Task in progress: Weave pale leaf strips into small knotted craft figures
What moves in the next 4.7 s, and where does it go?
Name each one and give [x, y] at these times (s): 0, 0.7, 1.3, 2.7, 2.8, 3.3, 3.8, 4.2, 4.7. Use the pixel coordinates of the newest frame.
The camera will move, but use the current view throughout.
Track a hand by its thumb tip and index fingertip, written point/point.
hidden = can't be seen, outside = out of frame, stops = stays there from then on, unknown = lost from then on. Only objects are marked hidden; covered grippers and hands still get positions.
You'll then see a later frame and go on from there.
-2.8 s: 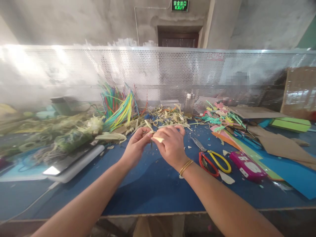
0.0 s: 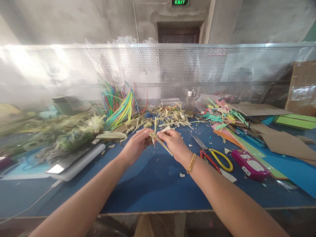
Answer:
left hand: [151, 131]/[154, 135] [153, 133]/[152, 135] [154, 134]/[153, 135] [157, 138]/[156, 136] [158, 138]/[156, 136] [156, 137]/[155, 135] [156, 138]/[155, 137] [156, 139]/[154, 136] [153, 136]/[151, 133]
right hand: [156, 132]/[158, 137] [160, 132]/[161, 127] [154, 138]/[154, 139] [157, 133]/[159, 138] [157, 133]/[159, 137] [158, 132]/[160, 134] [158, 133]/[158, 133] [158, 134]/[160, 138] [159, 132]/[157, 138]

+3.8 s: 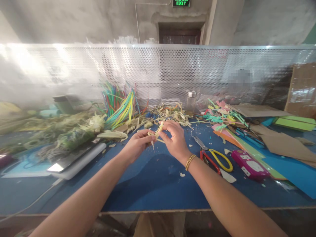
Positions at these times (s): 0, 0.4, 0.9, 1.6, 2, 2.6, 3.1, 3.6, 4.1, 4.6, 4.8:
pale woven leaf strip figure: [154, 134] [155, 135] [151, 133] [152, 133] [156, 133] [152, 131] [152, 132] [154, 131] [149, 129] [151, 130] [156, 131]
left hand: [157, 137]/[156, 137] [157, 138]/[155, 136] [154, 136]/[152, 133] [155, 135]/[154, 133] [155, 136]/[156, 132] [152, 133]/[149, 129] [152, 135]/[149, 129] [154, 135]/[151, 130] [151, 131]/[147, 129] [151, 131]/[149, 127] [155, 134]/[153, 129]
right hand: [159, 132]/[159, 133] [159, 134]/[161, 137] [160, 132]/[158, 138] [163, 128]/[162, 132] [161, 130]/[161, 132] [166, 125]/[167, 129] [157, 138]/[159, 133] [159, 135]/[158, 139] [157, 136]/[154, 137] [156, 135]/[156, 136] [162, 129]/[160, 130]

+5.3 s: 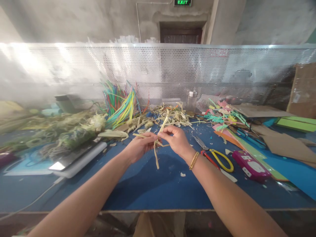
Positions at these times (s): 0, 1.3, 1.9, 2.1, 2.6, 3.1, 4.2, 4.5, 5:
pale woven leaf strip figure: [157, 138] [153, 136] [154, 133] [154, 134] [155, 131] [155, 132] [155, 133] [153, 132] [152, 132]
left hand: [158, 137]/[158, 140] [157, 138]/[153, 139] [155, 133]/[153, 132] [155, 133]/[154, 133] [155, 133]/[156, 131] [156, 134]/[152, 130] [156, 135]/[157, 132] [155, 133]/[153, 131] [153, 132]/[151, 131]
right hand: [159, 133]/[161, 137] [159, 136]/[164, 142] [159, 136]/[156, 134] [156, 138]/[154, 140] [159, 133]/[159, 135] [160, 136]/[159, 137] [158, 135]/[159, 137] [157, 135]/[159, 135] [155, 138]/[153, 139]

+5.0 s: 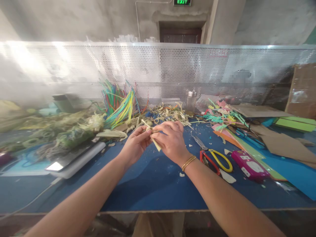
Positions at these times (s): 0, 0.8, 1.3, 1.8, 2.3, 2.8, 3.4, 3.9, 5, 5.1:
left hand: [152, 132]/[149, 131] [154, 134]/[152, 131] [154, 135]/[152, 131] [154, 134]/[152, 131] [156, 136]/[157, 133] [155, 134]/[154, 134] [152, 133]/[152, 134] [156, 138]/[156, 136] [156, 139]/[155, 141] [158, 140]/[156, 142]
right hand: [154, 138]/[151, 139] [157, 132]/[157, 133] [158, 131]/[157, 133] [158, 131]/[157, 133] [159, 131]/[161, 134] [155, 134]/[158, 134] [154, 138]/[150, 135] [156, 133]/[158, 136] [153, 139]/[153, 140] [154, 137]/[156, 139]

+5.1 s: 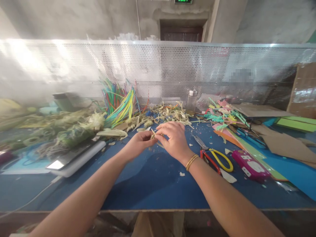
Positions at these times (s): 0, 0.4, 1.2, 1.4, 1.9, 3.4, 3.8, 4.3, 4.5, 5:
left hand: [159, 140]/[157, 142] [158, 136]/[156, 136] [158, 137]/[155, 137] [156, 136]/[154, 138] [157, 137]/[154, 139] [154, 135]/[154, 136] [154, 135]/[155, 137] [154, 135]/[156, 138] [153, 134]/[155, 136] [155, 134]/[156, 135]

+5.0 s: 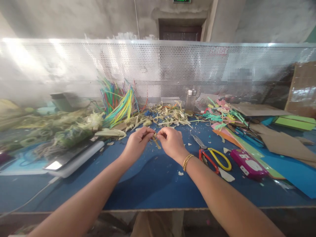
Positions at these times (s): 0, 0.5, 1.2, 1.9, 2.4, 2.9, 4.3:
right hand: [158, 136]/[158, 138] [158, 137]/[158, 140] [157, 134]/[156, 136] [158, 135]/[156, 136] [158, 135]/[157, 136] [157, 135]/[156, 136] [159, 128]/[161, 132]

